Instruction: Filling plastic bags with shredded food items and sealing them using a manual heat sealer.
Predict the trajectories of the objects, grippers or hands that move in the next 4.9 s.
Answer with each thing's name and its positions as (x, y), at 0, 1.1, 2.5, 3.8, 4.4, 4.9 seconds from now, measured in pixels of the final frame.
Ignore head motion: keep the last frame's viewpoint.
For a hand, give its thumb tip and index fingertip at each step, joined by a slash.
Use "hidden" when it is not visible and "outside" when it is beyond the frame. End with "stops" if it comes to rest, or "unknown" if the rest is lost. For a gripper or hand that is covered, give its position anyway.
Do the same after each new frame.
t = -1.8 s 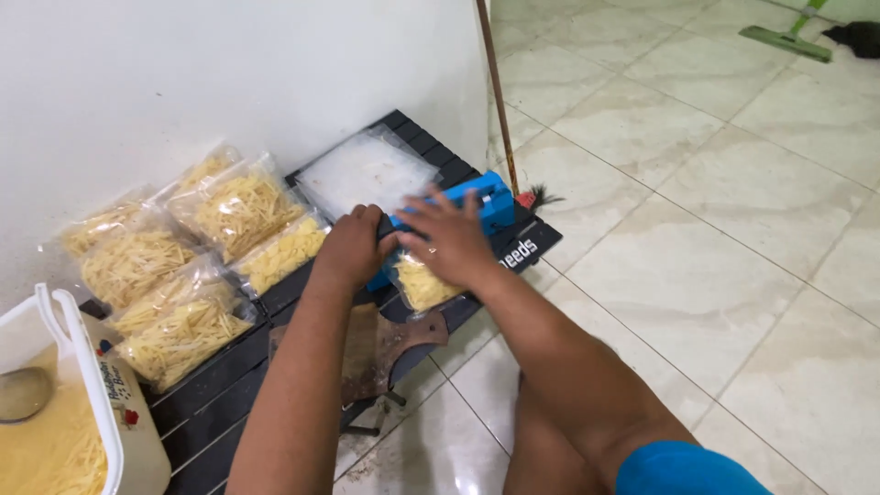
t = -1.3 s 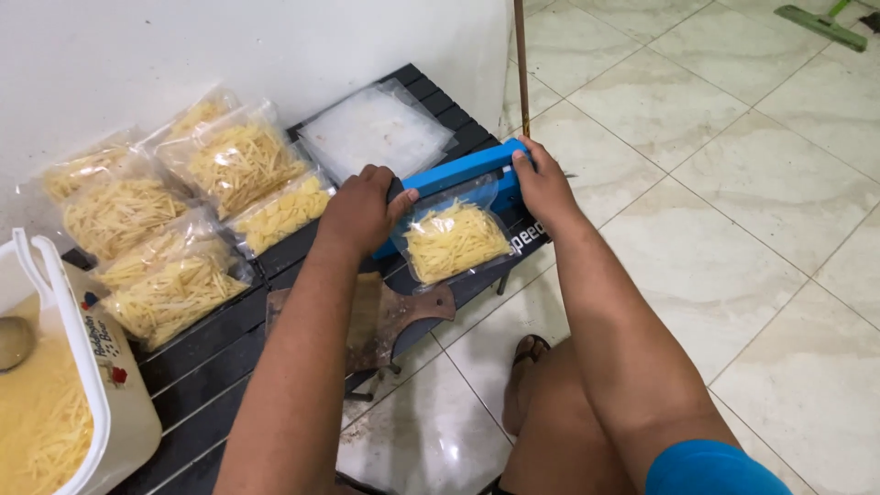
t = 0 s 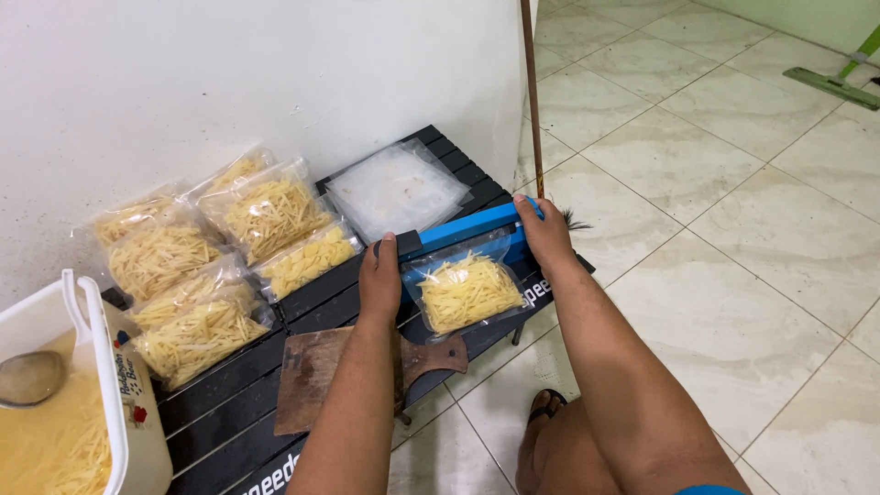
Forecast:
left hand: (387, 233)/(391, 232) (385, 236)/(374, 239) (385, 237)/(379, 235) stops

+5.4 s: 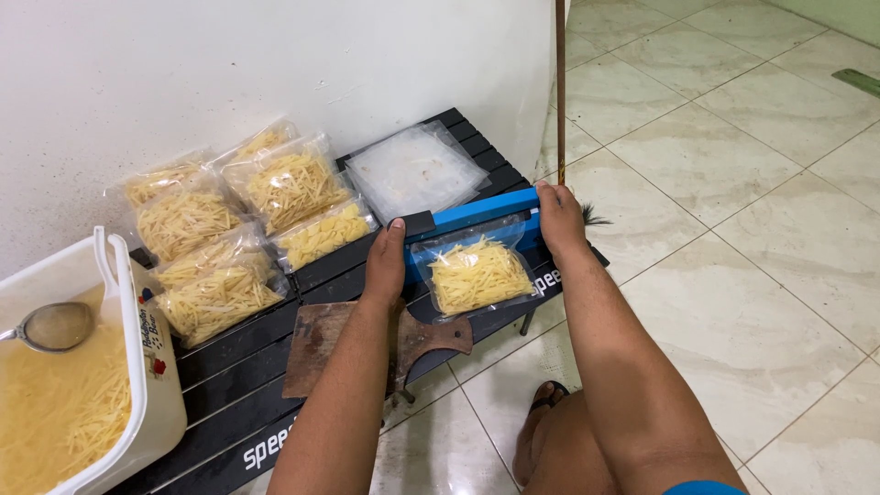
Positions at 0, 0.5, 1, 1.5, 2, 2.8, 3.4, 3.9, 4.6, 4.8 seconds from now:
left hand: (397, 217)/(400, 213) (399, 215)/(399, 211) (398, 218)/(399, 213) (398, 217)/(403, 212) (398, 216)/(399, 212) (400, 215)/(396, 212) (403, 215)/(398, 214) (396, 225)/(387, 230) (421, 269)/(414, 272) (421, 269)/(416, 268)
right hand: (540, 182)/(541, 185) (538, 181)/(541, 185) (539, 181)/(540, 186) (538, 182)/(540, 187) (539, 181)/(538, 189) (539, 181)/(538, 189) (540, 180)/(540, 185) (542, 181)/(544, 184) (527, 233)/(524, 244) (526, 226)/(516, 234)

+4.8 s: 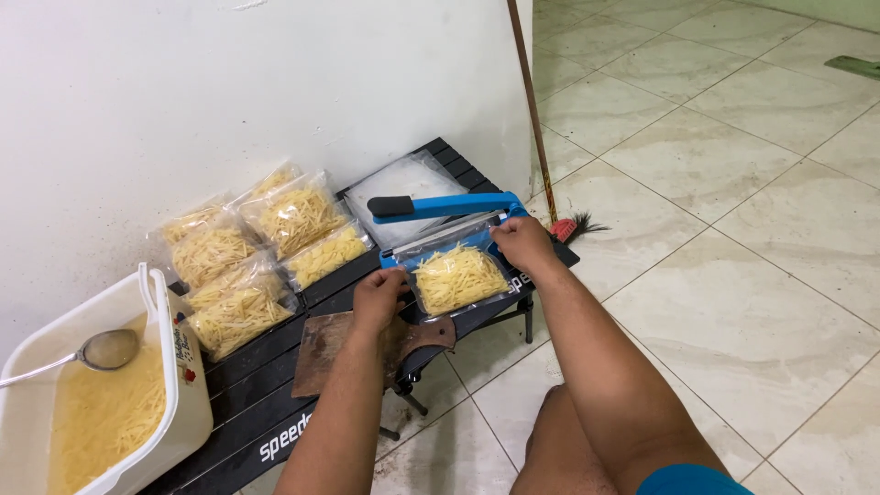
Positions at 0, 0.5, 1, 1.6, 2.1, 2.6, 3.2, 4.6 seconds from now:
clear bag of shredded potato: (458, 276) (449, 265) (362, 325) (299, 357) (289, 339) (333, 361) (342, 369) (351, 356)
left hand: (405, 272)/(403, 273) (397, 271)/(401, 271) (297, 323)/(301, 313) (254, 373)/(252, 365) (242, 331)/(256, 323) (302, 403)/(313, 392) (312, 420)/(321, 406) (378, 396)/(354, 343)
right hand: (499, 228)/(493, 237) (494, 226)/(489, 228) (407, 264)/(405, 265) (356, 307)/(353, 301) (334, 281)/(325, 279) (390, 355)/(381, 353) (413, 368)/(410, 368) (410, 341)/(409, 351)

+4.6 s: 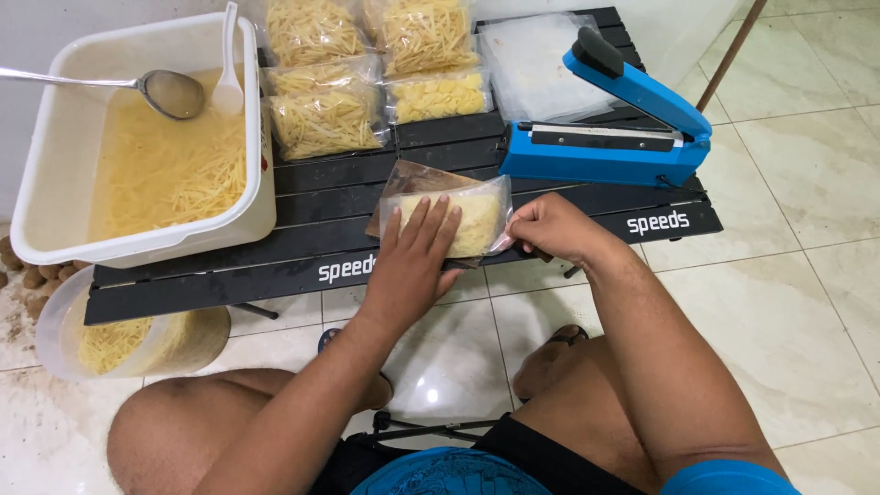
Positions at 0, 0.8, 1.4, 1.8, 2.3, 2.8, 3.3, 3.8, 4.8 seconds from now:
clear bag of shredded potato: (451, 221) (460, 223) (456, 217) (451, 204) (431, 179) (334, 155) (309, 139) (317, 144) (328, 148)
wooden cutting board: (433, 203) (433, 203) (433, 203) (433, 203) (433, 203) (433, 203) (433, 203) (433, 203) (451, 215)
left hand: (458, 272)/(459, 210) (466, 260)/(463, 200) (443, 245)/(452, 189) (439, 237)/(431, 185) (416, 198)/(402, 183) (327, 167)/(311, 161) (354, 192)/(317, 144) (326, 176)/(322, 173) (432, 255)/(433, 225)
right hand: (511, 234)/(506, 243) (471, 259)/(455, 196) (478, 241)/(460, 191) (470, 223)/(469, 186) (450, 204)/(460, 161) (367, 164)/(371, 136) (335, 144)/(351, 112) (349, 162)/(341, 146) (473, 233)/(477, 222)

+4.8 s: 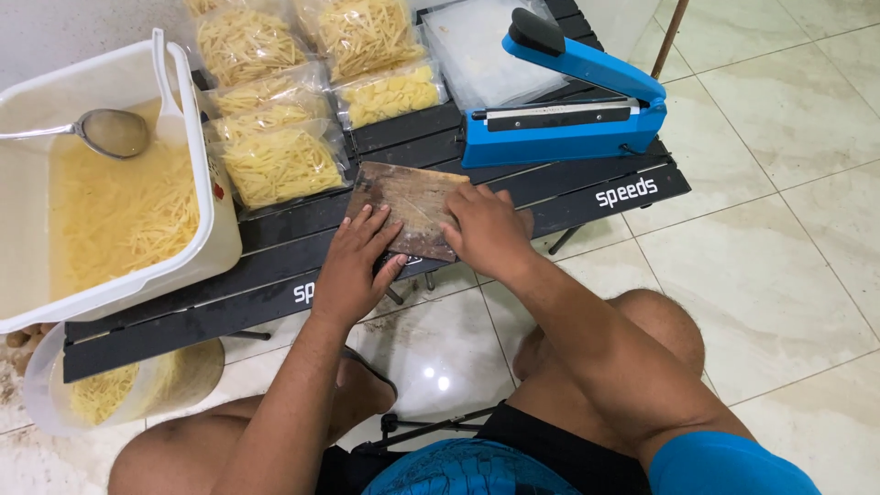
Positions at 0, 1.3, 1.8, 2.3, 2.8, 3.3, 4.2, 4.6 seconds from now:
empty clear plastic bag: (488, 52) (504, 34) (403, 12) (406, 272) (383, 284) (323, 432) (327, 427) (326, 415)
left hand: (405, 254)/(403, 223) (453, 97)/(462, 95) (387, 52)/(372, 50) (358, 295)/(322, 263) (326, 321)/(334, 315) (356, 388)/(334, 408) (299, 384)/(303, 382) (335, 433)/(264, 354)
right hand: (444, 225)/(447, 214) (446, 241)/(460, 231) (438, 223)/(433, 194) (443, 254)/(418, 257) (446, 220)/(433, 212) (364, 413)/(324, 412) (368, 409)/(381, 396) (353, 376)/(383, 375)

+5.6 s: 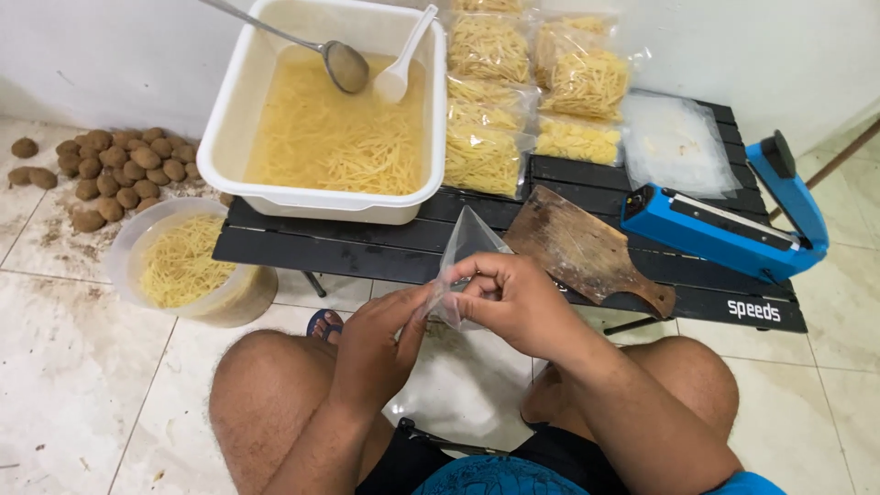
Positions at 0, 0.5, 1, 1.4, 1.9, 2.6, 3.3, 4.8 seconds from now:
empty clear plastic bag: (465, 275) (444, 262) (426, 306) (410, 305) (428, 310) (436, 306) (442, 312) (431, 310)
white plastic spoon: (397, 71) (397, 71) (397, 71) (397, 71) (397, 77) (393, 91) (365, 193) (328, 144)
left hand: (425, 305)/(440, 286) (401, 310)/(415, 303) (377, 301)/(386, 293) (369, 305)/(371, 307) (382, 314)/(384, 310) (387, 315)/(386, 316) (391, 316)/(391, 318) (389, 305)/(389, 304)
right hand: (447, 301)/(441, 282) (429, 277)/(424, 276) (418, 114)/(392, 53) (408, 97)/(426, 114) (429, 54)/(417, 56) (437, 53)/(430, 66) (389, 165)/(386, 170) (357, 118)/(373, 126)

